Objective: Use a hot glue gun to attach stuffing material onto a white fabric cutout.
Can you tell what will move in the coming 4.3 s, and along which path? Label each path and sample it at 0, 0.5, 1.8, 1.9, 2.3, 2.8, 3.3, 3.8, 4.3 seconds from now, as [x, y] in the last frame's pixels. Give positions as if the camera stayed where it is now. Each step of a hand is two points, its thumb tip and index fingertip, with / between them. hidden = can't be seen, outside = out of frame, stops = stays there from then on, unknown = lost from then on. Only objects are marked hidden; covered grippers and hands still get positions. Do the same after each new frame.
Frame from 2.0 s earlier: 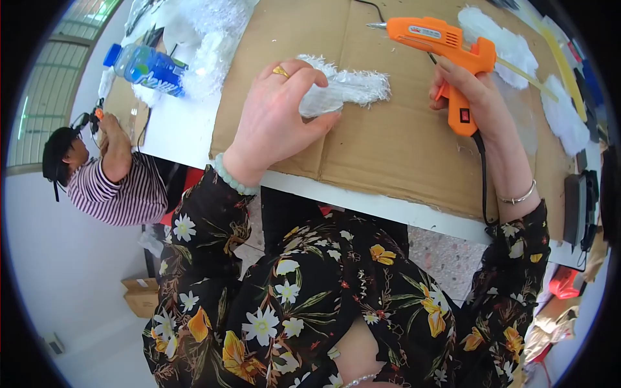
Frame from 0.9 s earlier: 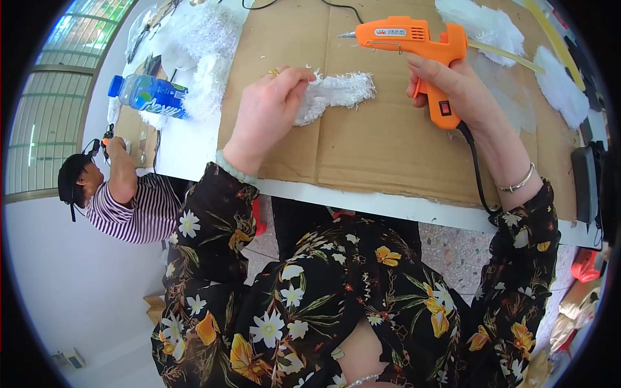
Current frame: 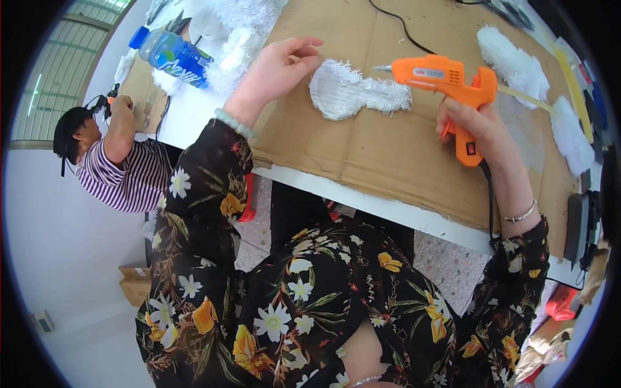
orange hot glue gun: [452, 82] [402, 70] [413, 77] [417, 79] [414, 83] [412, 95] [411, 81] [414, 96] [421, 89]
white furry fabric cutout: [355, 92] [351, 94] [368, 100] [368, 101] [382, 105] [377, 106] [386, 107] [372, 98] [373, 98]
left hand: [314, 58]/[317, 46] [326, 127]/[314, 119] [355, 129]/[343, 108] [347, 91]/[340, 79] [359, 61]/[357, 56] [361, 65]/[359, 61] [361, 65]/[358, 61] [355, 62]/[353, 61] [353, 62]/[351, 60]
right hand: [449, 97]/[444, 113] [390, 99]/[399, 92] [406, 105]/[414, 96] [412, 109]/[419, 97] [407, 111]/[417, 101] [407, 127]/[415, 110] [403, 113]/[408, 96] [412, 129]/[414, 105] [415, 121]/[421, 99]

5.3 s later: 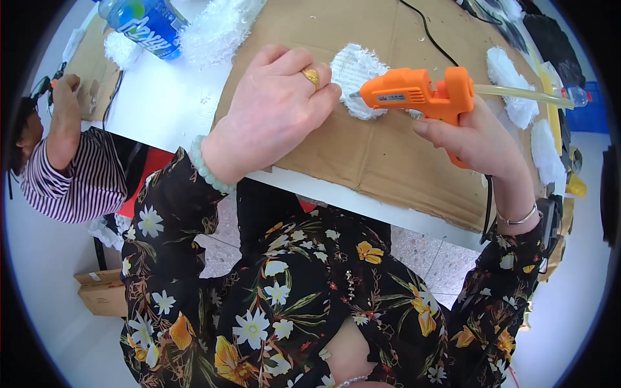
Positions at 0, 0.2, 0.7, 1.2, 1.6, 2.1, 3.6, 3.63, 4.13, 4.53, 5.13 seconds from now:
orange hot glue gun: [425, 96] [420, 98] [412, 94] [419, 108] [423, 107] [421, 116] [426, 117] [425, 117] [423, 112] [431, 109] [437, 112]
white furry fabric cutout: [361, 80] [361, 79] [360, 81] [364, 85] [363, 85] [365, 92] [365, 93] [365, 92] [363, 90] stops
left hand: [316, 103]/[329, 92] [317, 102]/[328, 90] [321, 100]/[330, 91] [317, 100]/[326, 91] [319, 99]/[330, 94] [317, 102]/[329, 97] [318, 113]/[325, 103] [317, 112]/[325, 103] [320, 116]/[328, 107] [322, 116]/[324, 110] [322, 115]/[319, 110]
right hand: [420, 127]/[420, 109] [418, 128]/[416, 107] [412, 122]/[410, 104] [415, 140]/[417, 106] [421, 138]/[420, 107] [420, 146]/[421, 121] [426, 148]/[433, 125] [426, 147]/[433, 124] [424, 144]/[427, 118] [432, 142]/[433, 124] [438, 145]/[440, 124]

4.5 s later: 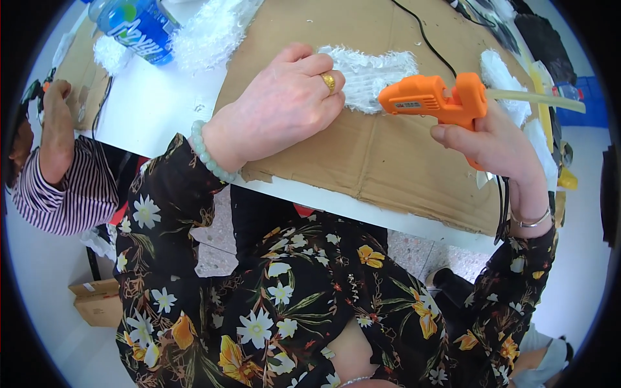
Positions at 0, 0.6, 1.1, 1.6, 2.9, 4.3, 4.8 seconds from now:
orange hot glue gun: [439, 101] [443, 104] [443, 107] [436, 101] [467, 72] [458, 58] [452, 60]
white furry fabric cutout: [367, 78] [362, 76] [371, 75] [369, 72] [361, 72] [343, 50] [344, 73]
left hand: [320, 106]/[322, 100] [320, 105]/[317, 99] [323, 103]/[319, 100] [323, 103]/[325, 95] [317, 86]/[321, 85] [328, 62]/[340, 38] [310, 72]/[316, 49]
right hand: [440, 136]/[440, 117] [444, 139]/[446, 116] [439, 140]/[443, 120] [431, 133]/[435, 113] [444, 100]/[447, 90] [439, 67]/[421, 68] [434, 68]/[416, 68]

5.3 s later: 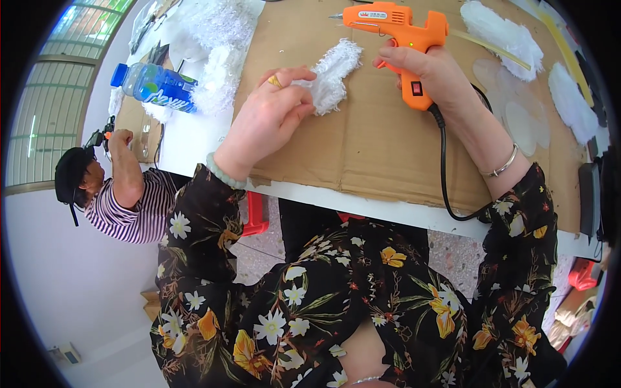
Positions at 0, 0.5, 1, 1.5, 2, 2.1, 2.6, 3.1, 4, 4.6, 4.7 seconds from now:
orange hot glue gun: [404, 29] [407, 29] [403, 27] [405, 27] [404, 30] [405, 28] [406, 25] [407, 28] [418, 19] [401, 19] [403, 19]
white furry fabric cutout: [330, 80] [328, 78] [319, 75] [330, 79] [334, 75] [334, 74] [325, 75] [337, 64] [340, 52] [340, 48] [342, 47]
left hand: [306, 107]/[304, 104] [314, 95]/[313, 76] [272, 98]/[270, 83] [303, 107]/[302, 103] [310, 86]/[316, 70] [306, 80]/[311, 64] [292, 99]/[292, 85] [311, 84]/[313, 67] [286, 69]/[281, 61] [313, 83]/[314, 69] [313, 80]/[317, 68]
right hand: [386, 48]/[382, 53] [388, 52]/[385, 54] [388, 48]/[389, 48] [387, 48]/[388, 48] [389, 50]/[387, 48] [389, 49]/[388, 48] [390, 46]/[391, 46] [390, 48]/[391, 51] [398, 24]/[391, 30] [382, 26]/[375, 30] [382, 26]/[375, 31]

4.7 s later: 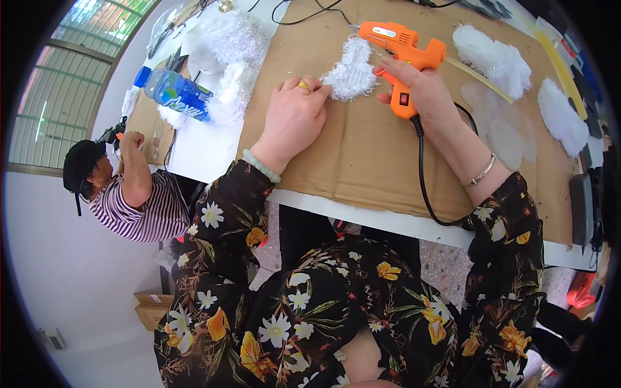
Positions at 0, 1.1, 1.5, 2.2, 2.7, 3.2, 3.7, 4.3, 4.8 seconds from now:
orange hot glue gun: [406, 48] [416, 48] [414, 47] [400, 38] [423, 43] [423, 37] [433, 38] [429, 39] [426, 42]
white furry fabric cutout: [351, 73] [363, 74] [366, 71] [366, 70] [365, 65] [361, 63] [214, 68] [218, 99] [218, 99]
left hand: [323, 101]/[327, 90] [336, 88]/[339, 69] [337, 93]/[352, 79] [349, 64]/[354, 53] [359, 85]/[349, 47] [366, 84]/[344, 62] [240, 54]/[223, 50] [230, 88]/[212, 76] [238, 76]/[227, 60]
right hand: [387, 55]/[381, 59] [398, 52]/[394, 54] [397, 54]/[390, 54] [394, 52]/[388, 51] [408, 43]/[402, 41] [407, 41]/[402, 41] [424, 42]/[421, 38] [414, 44]/[410, 41] [412, 46]/[409, 44]

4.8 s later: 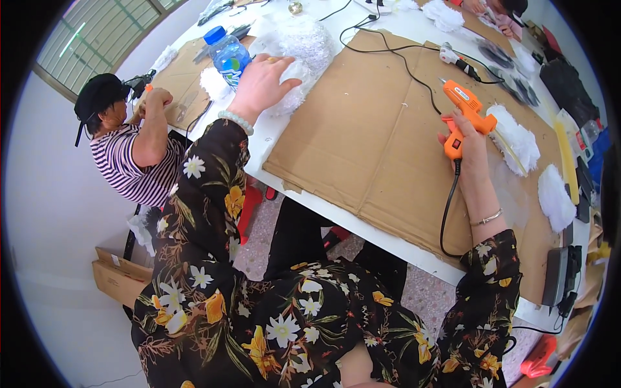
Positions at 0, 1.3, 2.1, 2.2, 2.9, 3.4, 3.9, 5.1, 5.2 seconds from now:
left hand: [297, 78]/[292, 59] [280, 42]/[280, 34] [409, 380]/[442, 364] [408, 377]/[442, 360] outside outside outside [336, 118]/[353, 129] [343, 123]/[352, 131]

